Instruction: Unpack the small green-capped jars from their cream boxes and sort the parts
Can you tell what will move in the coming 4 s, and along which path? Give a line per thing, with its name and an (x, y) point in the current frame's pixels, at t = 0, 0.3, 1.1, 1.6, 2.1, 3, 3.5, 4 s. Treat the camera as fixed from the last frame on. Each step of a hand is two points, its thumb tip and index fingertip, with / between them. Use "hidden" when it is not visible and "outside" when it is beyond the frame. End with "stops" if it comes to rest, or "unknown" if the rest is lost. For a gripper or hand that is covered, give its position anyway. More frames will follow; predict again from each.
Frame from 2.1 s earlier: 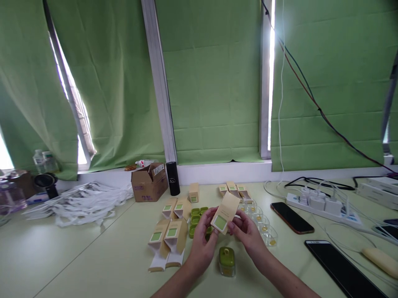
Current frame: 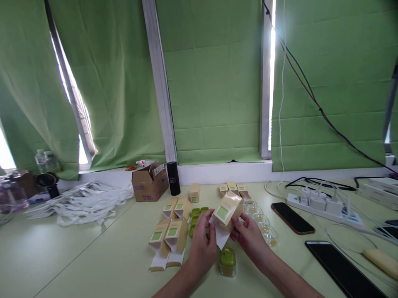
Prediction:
cream box with green label: (228, 212) (227, 213) (227, 217) (212, 202) (225, 221) (208, 188) (216, 192) (217, 192)
left hand: (215, 221)/(216, 212) (222, 225)/(214, 209) (216, 217)/(217, 212) (209, 214)/(205, 213) (202, 219)/(211, 222) (207, 186)/(203, 186) (216, 192)/(211, 189) (218, 189)/(215, 186)
right hand: (232, 216)/(228, 213) (232, 216)/(227, 217) (233, 215)/(232, 223) (237, 214)/(233, 212) (229, 222)/(229, 214) stops

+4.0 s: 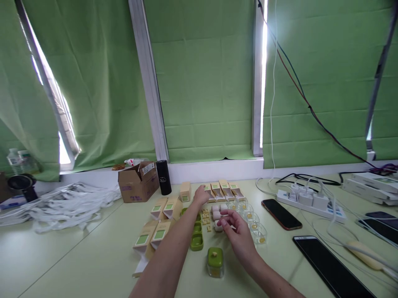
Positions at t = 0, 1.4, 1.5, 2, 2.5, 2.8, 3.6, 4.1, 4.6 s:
green jar cap: (215, 256) (217, 220) (216, 222) (214, 221) (215, 222) (214, 224) (212, 226) (199, 213) (192, 210)
clear jar body: (215, 270) (219, 227) (219, 227) (220, 225) (222, 222) (221, 223) (221, 226) (214, 221) (222, 209)
white cylindrical insert: hidden hidden hidden hidden hidden hidden hidden (206, 214) (198, 210)
small yellow ring clip: (215, 252) hidden hidden (208, 218) (208, 221) (207, 225) (206, 226) (191, 213) (185, 210)
left hand: (210, 188)/(207, 185) (194, 205)/(198, 211) (198, 210)/(202, 214) (208, 218)/(209, 220) (210, 224)/(209, 220) (203, 224)/(208, 226) (203, 228)/(209, 229) (193, 212)/(192, 215) (188, 207)/(187, 212)
right hand: (221, 217)/(220, 215) (224, 220)/(214, 216) (224, 220)/(215, 215) (216, 222)/(219, 212) (214, 230)/(222, 208) (217, 233)/(218, 211) (215, 235)/(215, 214) (215, 230)/(218, 211) (226, 212)/(227, 214)

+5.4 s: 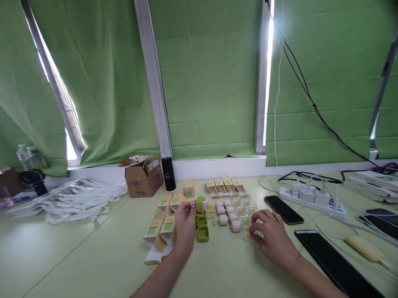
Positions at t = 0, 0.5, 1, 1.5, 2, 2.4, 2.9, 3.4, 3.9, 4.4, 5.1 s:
green jar cap: (200, 204) (202, 206) (206, 212) (216, 212) (221, 210) (214, 214) (215, 214) (214, 216) (214, 215) (215, 214) (209, 207)
white cylindrical insert: (205, 205) (207, 207) (212, 214) (222, 211) (227, 211) (221, 216) (222, 217) (220, 217) (220, 216) (222, 214) (230, 205)
left hand: (197, 201)/(195, 207) (199, 203)/(197, 208) (205, 207)/(200, 215) (202, 206)/(203, 220) (208, 209)/(206, 206) (217, 218)/(218, 207) (218, 219)/(221, 209) (217, 220)/(221, 212) (217, 217)/(220, 211) (223, 220)/(219, 209) (210, 210)/(205, 200)
right hand: (256, 232)/(251, 237) (257, 230)/(249, 227) (224, 219)/(212, 208) (221, 217)/(218, 208) (226, 211)/(224, 209) (224, 220)/(220, 211) (225, 221)/(217, 209) (225, 223)/(216, 209) (224, 222)/(216, 210) (224, 216)/(220, 210) (234, 204)/(230, 199)

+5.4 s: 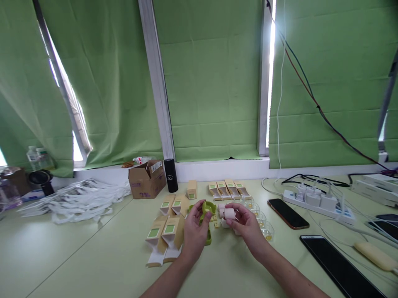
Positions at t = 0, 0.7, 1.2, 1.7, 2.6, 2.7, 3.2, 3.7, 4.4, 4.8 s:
green jar cap: (209, 209) (209, 208) (210, 209) (212, 212) (224, 220) (224, 220) (226, 220) (225, 221) (224, 221) (224, 217)
white cylindrical insert: (229, 214) (227, 231) (226, 231) (226, 232) hidden hidden hidden hidden hidden hidden
small yellow ring clip: hidden hidden hidden hidden (226, 219) (223, 219) (218, 218) stops
left hand: (211, 211)/(205, 201) (210, 211)/(205, 201) (212, 213)/(206, 203) (217, 218)/(208, 206) (220, 218)/(218, 210) (220, 219)/(217, 209) (219, 220)/(221, 215) (217, 220)/(218, 220) (219, 222)/(219, 221) (217, 218)/(217, 210)
right hand: (225, 220)/(226, 208) (235, 236)/(224, 230) (233, 237)/(225, 232) (229, 230)/(221, 213) (223, 226)/(226, 213) (223, 226)/(226, 213) (224, 227)/(224, 213) (224, 229)/(222, 213) (224, 229)/(221, 213) (225, 221)/(221, 207)

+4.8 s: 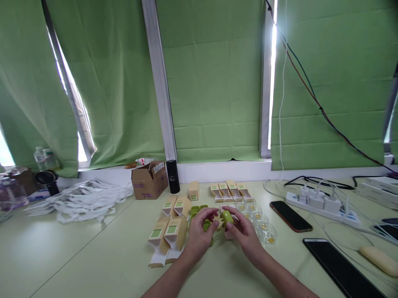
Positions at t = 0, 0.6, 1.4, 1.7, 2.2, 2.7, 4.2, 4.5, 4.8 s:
green jar cap: (226, 219) (224, 218) (224, 226) (224, 226) (224, 224) (223, 222) hidden (203, 203) (198, 199)
left hand: (219, 219)/(220, 211) (224, 228)/(223, 209) (218, 233)/(226, 219) (217, 233)/(226, 219) (217, 232)/(224, 217) (217, 230)/(222, 216) unknown
right hand: (227, 222)/(223, 208) (229, 227)/(225, 213) (233, 225)/(222, 224) (233, 223)/(226, 226) (232, 223)/(228, 229) (231, 224)/(227, 230) (224, 223)/(221, 229) (219, 251)/(215, 258) (219, 258)/(217, 264)

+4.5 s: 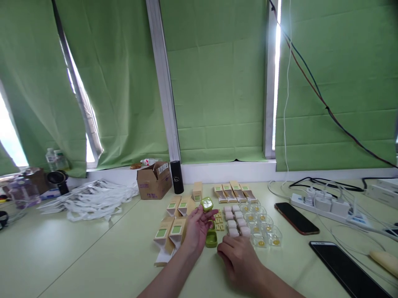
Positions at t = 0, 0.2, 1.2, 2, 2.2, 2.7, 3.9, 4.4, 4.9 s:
green jar cap: (207, 204) (203, 200) (198, 243) (201, 236) stops
cream box with green label: (197, 194) (197, 194) (197, 194) (197, 194) (197, 194) (198, 193) (228, 233) (229, 248) (231, 247)
left hand: (204, 204)/(205, 210) (203, 200)/(201, 206) (196, 247)/(197, 260) (195, 236)/(196, 239) (193, 213)/(194, 214) (203, 194)/(194, 186) (221, 238)/(219, 218) (219, 259)/(218, 229) (214, 262)/(217, 234)
right hand: (223, 252)/(220, 258) (224, 258)/(221, 264) (223, 256)/(218, 264) (223, 260)/(220, 266) (221, 260)/(220, 267) (218, 258)/(219, 263) (247, 210)/(242, 203) (245, 244)/(230, 221) (240, 240)/(234, 221)

